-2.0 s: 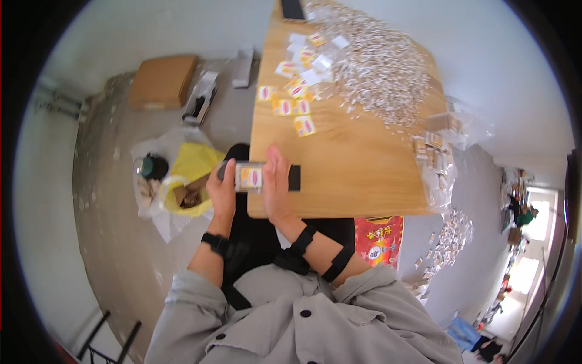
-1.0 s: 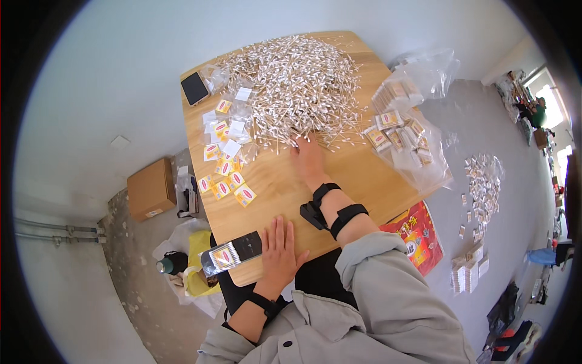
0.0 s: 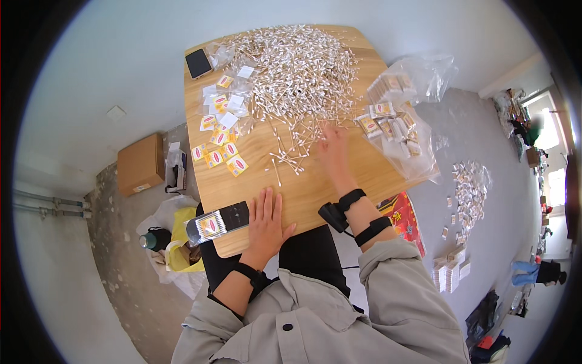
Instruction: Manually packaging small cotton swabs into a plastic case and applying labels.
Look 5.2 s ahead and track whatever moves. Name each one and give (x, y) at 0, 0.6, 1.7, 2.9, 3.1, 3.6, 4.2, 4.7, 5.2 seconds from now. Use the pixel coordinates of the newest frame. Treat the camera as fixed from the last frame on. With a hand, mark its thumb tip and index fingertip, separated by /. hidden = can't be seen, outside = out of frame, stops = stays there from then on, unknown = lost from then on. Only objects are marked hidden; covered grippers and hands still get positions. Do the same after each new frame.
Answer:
bunch of cotton swabs: (287, 161) (280, 177) hidden (285, 193) stops
right hand: (318, 139)/(321, 127) (290, 182)/(289, 175) (285, 157)/(286, 155) (304, 185)/(304, 182) (303, 188)/(302, 183) (310, 181)/(311, 180) (299, 185)/(299, 175) (298, 199)/(296, 186) (297, 193)/(294, 187)

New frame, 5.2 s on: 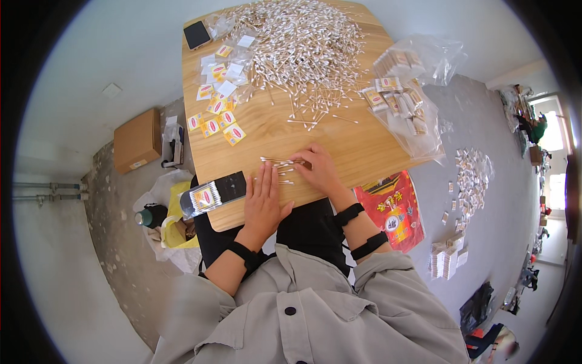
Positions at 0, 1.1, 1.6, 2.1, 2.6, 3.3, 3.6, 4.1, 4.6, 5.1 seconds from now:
left hand: (291, 203)/(274, 168) (291, 202)/(274, 168) (292, 187)/(277, 150) (289, 196)/(272, 156) (272, 186)/(251, 158) (285, 195)/(254, 165) (291, 193)/(264, 161) stops
right hand: (297, 165)/(294, 158) (293, 152)/(294, 151) (292, 151)/(295, 150) (302, 149)/(298, 139) (305, 149)/(297, 138) (295, 152)/(287, 141) (306, 137)/(314, 122) (292, 146)/(293, 142) (286, 148)/(285, 145) (292, 148)/(282, 142)

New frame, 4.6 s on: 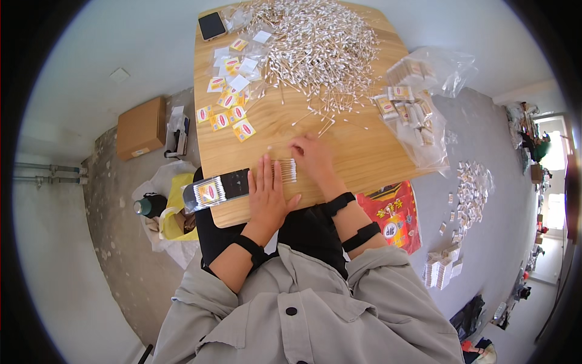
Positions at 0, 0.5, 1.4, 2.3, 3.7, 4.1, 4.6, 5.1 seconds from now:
bunch of cotton swabs: (286, 170) (285, 171) (268, 175) (240, 184) (237, 184) (231, 185) (224, 187) (226, 186)
left hand: (298, 195)/(275, 162) (296, 196)/(275, 162) (277, 197)/(262, 163) (270, 205)/(242, 172) (200, 181)/(205, 184) stops
right hand: (296, 148)/(294, 145) (302, 148)/(292, 141) (283, 155)/(272, 151) (258, 162)/(254, 140) (256, 156)/(251, 139) (249, 158)/(245, 143) (242, 161)/(236, 145) (246, 167)/(248, 154)

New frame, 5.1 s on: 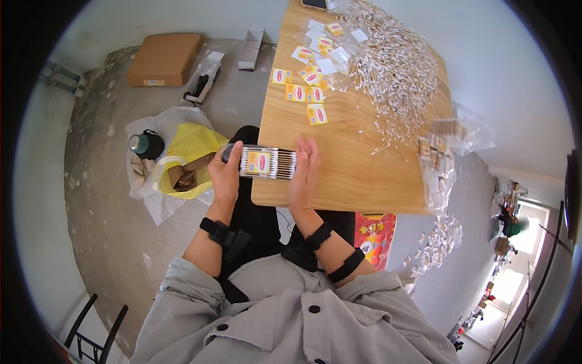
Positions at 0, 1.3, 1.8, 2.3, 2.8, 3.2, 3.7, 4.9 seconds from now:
bunch of cotton swabs: (281, 164) (259, 161) (264, 163) stops
small bunch of cotton swabs: hidden hidden (384, 145) (381, 141) (384, 148) (346, 160) (340, 171) (340, 176)
left hand: (239, 143)/(240, 147) (236, 146)/(238, 152) (192, 151)/(201, 148) (247, 158)/(244, 147) (312, 182)/(315, 171) (336, 190)/(345, 160) (339, 191)/(345, 160) (317, 163)/(316, 159)
right hand: (305, 152)/(306, 138) (272, 152)/(279, 136) (332, 113)/(337, 102) (356, 137)/(357, 137) (371, 149)/(382, 145) (347, 161)/(352, 154) (359, 153)/(363, 150) (368, 143)/(371, 141)

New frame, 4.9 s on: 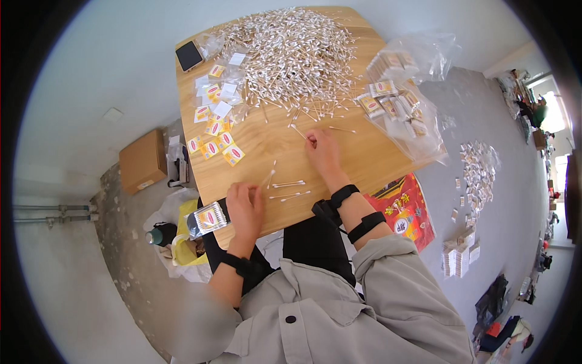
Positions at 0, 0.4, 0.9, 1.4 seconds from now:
left hand: (261, 192)/(257, 189) (285, 189)/(284, 173) (290, 205)/(274, 178) (291, 203)/(277, 178)
right hand: (309, 141)/(310, 137) (304, 149)/(302, 145) (345, 135)/(350, 126) (301, 145)/(300, 139)

